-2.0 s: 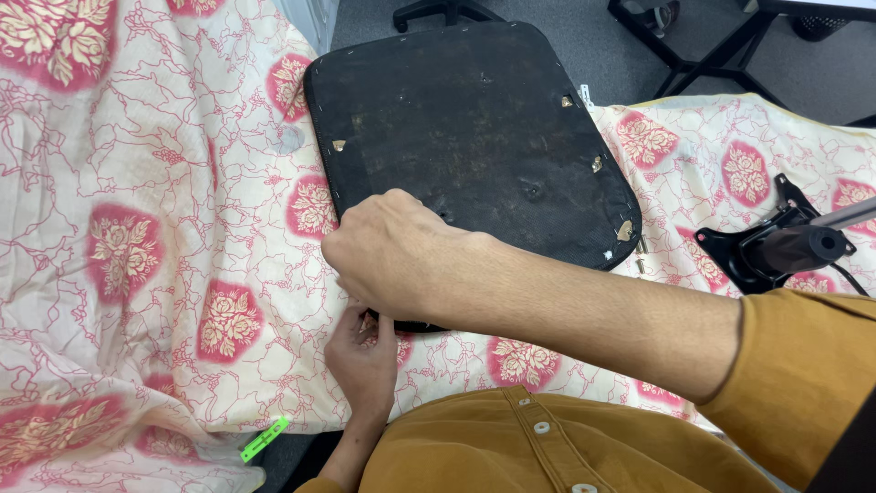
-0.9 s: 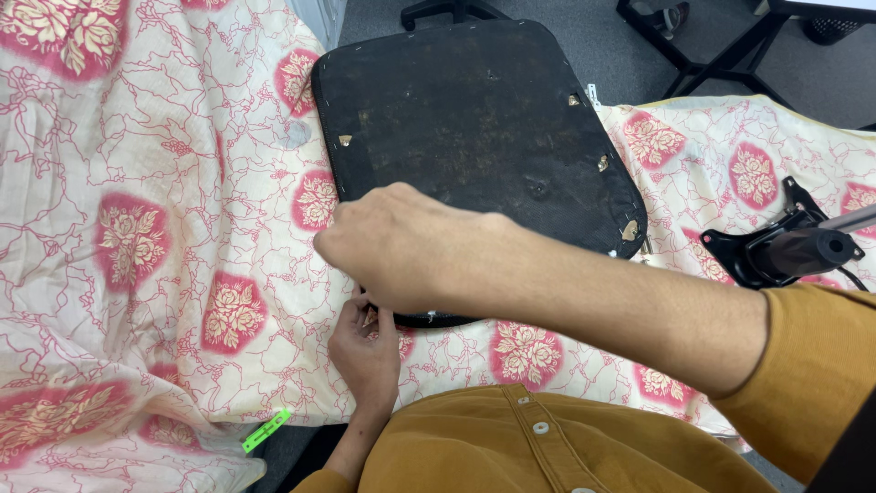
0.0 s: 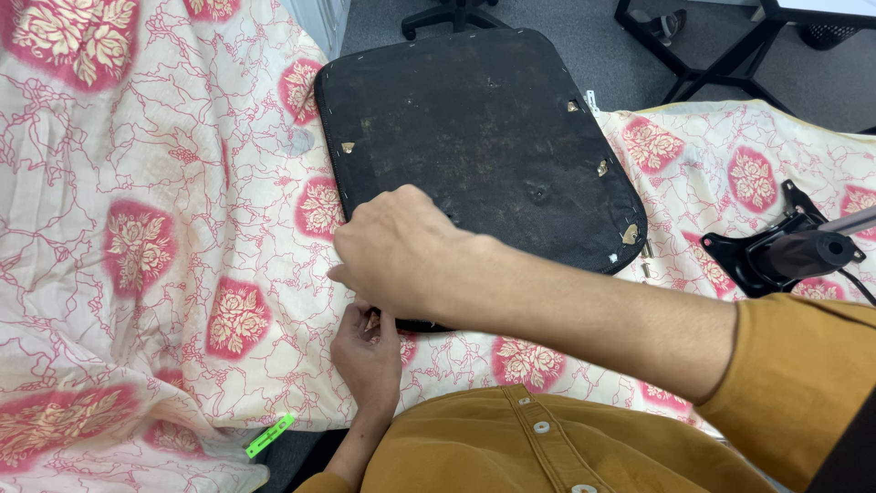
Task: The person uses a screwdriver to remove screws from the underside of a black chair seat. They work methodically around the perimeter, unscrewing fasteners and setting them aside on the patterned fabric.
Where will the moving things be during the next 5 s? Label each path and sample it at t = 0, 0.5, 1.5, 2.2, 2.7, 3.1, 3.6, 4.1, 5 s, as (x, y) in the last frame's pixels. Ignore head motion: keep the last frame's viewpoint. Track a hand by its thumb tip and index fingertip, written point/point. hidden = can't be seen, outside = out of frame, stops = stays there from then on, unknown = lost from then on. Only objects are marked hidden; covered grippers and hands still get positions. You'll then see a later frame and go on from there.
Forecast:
black-handled screwdriver: hidden hidden (381, 293) hidden hidden (368, 278) hidden hidden hidden
right hand: (348, 286)/(394, 275) (401, 279)/(396, 264) (367, 246)/(405, 251) (376, 273)/(377, 268) (334, 284)/(384, 276) (388, 276)/(370, 271) (369, 289)/(370, 273) (359, 299)/(348, 275) (374, 304)/(360, 286)

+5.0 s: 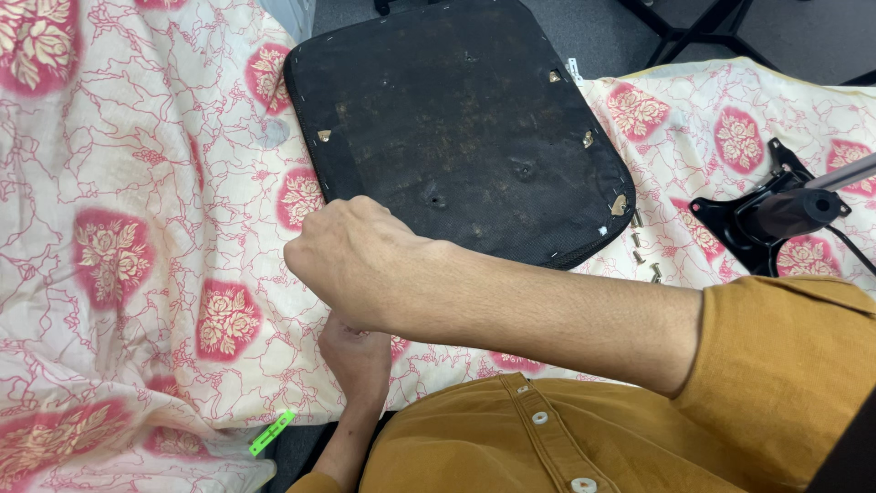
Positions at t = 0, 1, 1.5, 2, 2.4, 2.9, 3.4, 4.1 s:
black-handled screwdriver: hidden (352, 274) (355, 273) (337, 250) (348, 249) (361, 248) (363, 255) (365, 263)
left hand: (385, 309)/(374, 311) (373, 293)/(368, 287) (372, 293)/(368, 294) (371, 296)/(369, 294) (372, 297)/(364, 291) (370, 293)/(366, 292) (381, 304)/(369, 300) (382, 285)/(368, 284)
right hand: (360, 296)/(344, 278) (340, 252)/(366, 239) (289, 225)/(381, 231) (343, 255)/(333, 246) (329, 252)/(359, 244) (340, 239)/(365, 208) (354, 287)/(348, 281) (333, 200)/(378, 209)

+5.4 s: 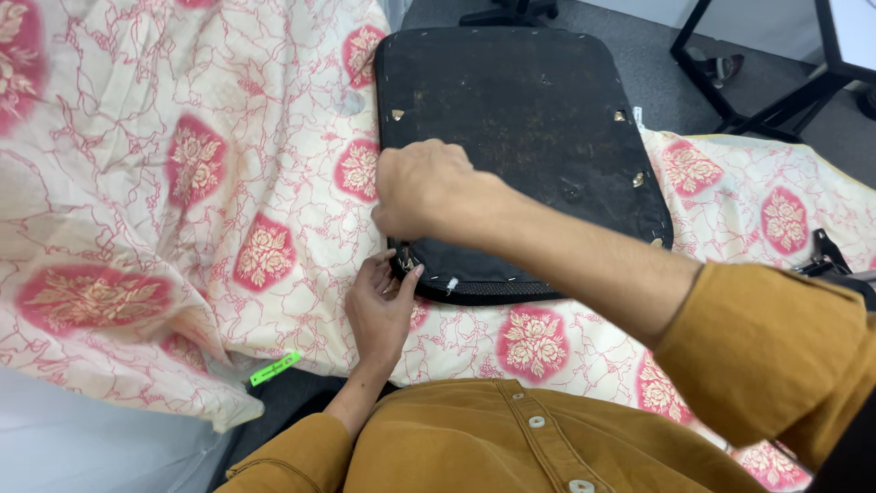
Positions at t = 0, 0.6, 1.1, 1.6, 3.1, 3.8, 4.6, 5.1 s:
black-handled screwdriver: (404, 251) (408, 234) hidden hidden hidden (404, 239) (431, 234) (446, 232)
right hand: (386, 214)/(407, 197) (429, 224)/(408, 216) (393, 228)/(404, 228) (360, 192)/(420, 222) (382, 210)/(409, 217) (421, 216)/(420, 217) (404, 212)/(419, 225) (466, 216)/(473, 219)

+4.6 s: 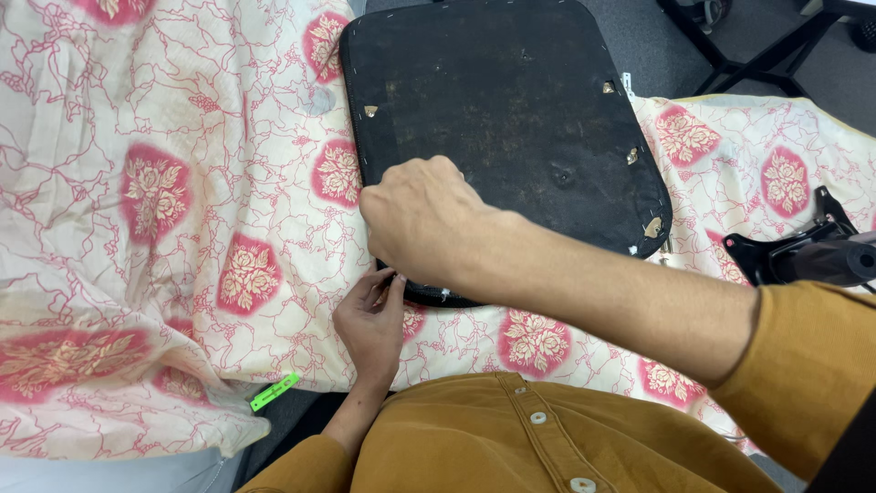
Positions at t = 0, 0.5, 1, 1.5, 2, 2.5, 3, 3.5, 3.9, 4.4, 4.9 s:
black-handled screwdriver: (423, 245) (439, 239) (480, 260) (490, 242) (491, 238) (489, 238) (487, 246) (483, 250) (480, 252) (453, 240) (423, 249)
left hand: (400, 278)/(394, 269) (402, 273)/(393, 270) (405, 278)/(400, 272) (409, 280)/(398, 279) (405, 280)/(396, 279) (401, 283)/(394, 282) (405, 278)/(395, 276) (399, 283)/(386, 284) (399, 286)/(386, 285) (409, 287)/(383, 278) (403, 283)/(386, 275)
right hand: (392, 226)/(410, 237) (459, 222)/(466, 222) (514, 275)/(512, 258) (498, 259)/(509, 259) (495, 267)/(509, 270) (490, 262)/(509, 276) (488, 269)/(499, 282) (491, 272)/(497, 275) (490, 271)/(496, 272) (481, 249)/(473, 235) (440, 240)/(428, 234)

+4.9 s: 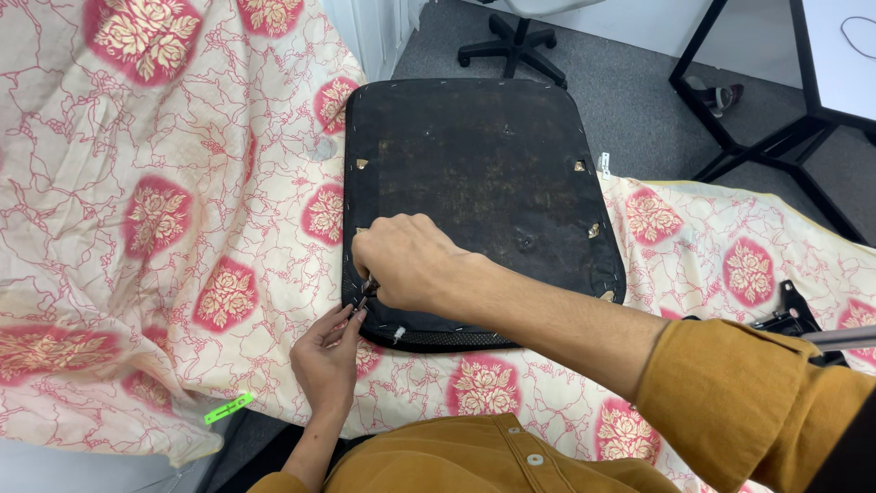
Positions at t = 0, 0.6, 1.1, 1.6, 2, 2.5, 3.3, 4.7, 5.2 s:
black-handled screwdriver: (370, 286) (359, 287) hidden hidden hidden hidden hidden (463, 247) (595, 257)
left hand: (360, 314)/(349, 304) (363, 313)/(352, 303) (366, 331)/(348, 320) (363, 322)/(350, 315) (357, 322)/(348, 316) (353, 314)/(347, 301) (355, 313)/(344, 311) (356, 288)/(345, 285) (583, 267)/(575, 253)
right hand: (386, 279)/(376, 273) (376, 286)/(363, 272) (334, 330)/(321, 315) (308, 327)/(304, 310) (311, 298)/(316, 287) (324, 291)/(316, 271) (323, 293)/(325, 287) (477, 277)/(466, 274) (571, 255)/(569, 283)

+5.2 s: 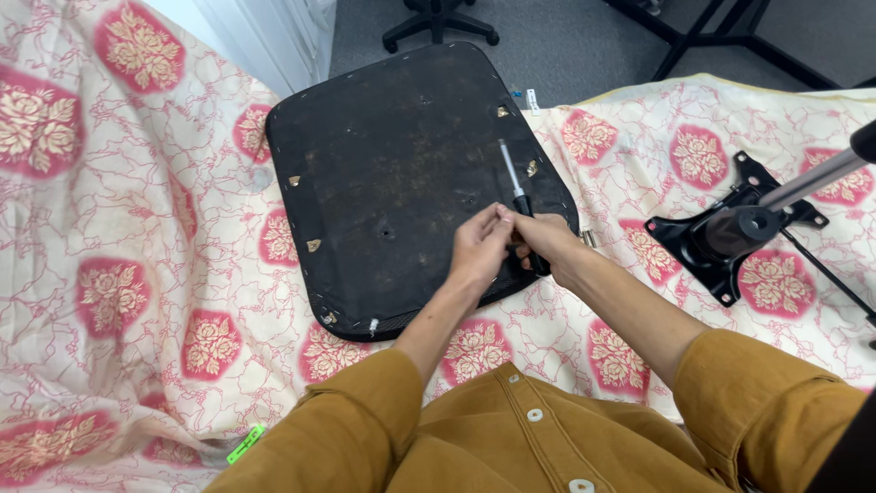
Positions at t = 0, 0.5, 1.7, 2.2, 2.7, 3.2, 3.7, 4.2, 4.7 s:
black-handled screwdriver: (521, 203) (599, 204) (596, 187) (457, 186) (363, 199) (298, 211) (294, 221) stops
small metal screw: hidden hidden hidden (435, 206) (360, 232) (309, 236) (309, 237) hidden hidden
left hand: (509, 215)/(505, 204) (563, 217)/(544, 216) (513, 212)/(511, 209) (435, 219)/(428, 201) (355, 237)/(352, 236) (308, 241)/(307, 236) (312, 244)/(305, 239) stops
right hand: (498, 208)/(506, 235) (579, 222)/(585, 228) (573, 199)/(579, 198) (442, 207)/(448, 213) (362, 223)/(367, 215) (308, 237)/(316, 228) (307, 238)/(311, 229) (305, 235)/(304, 228) (300, 236)/(305, 224)

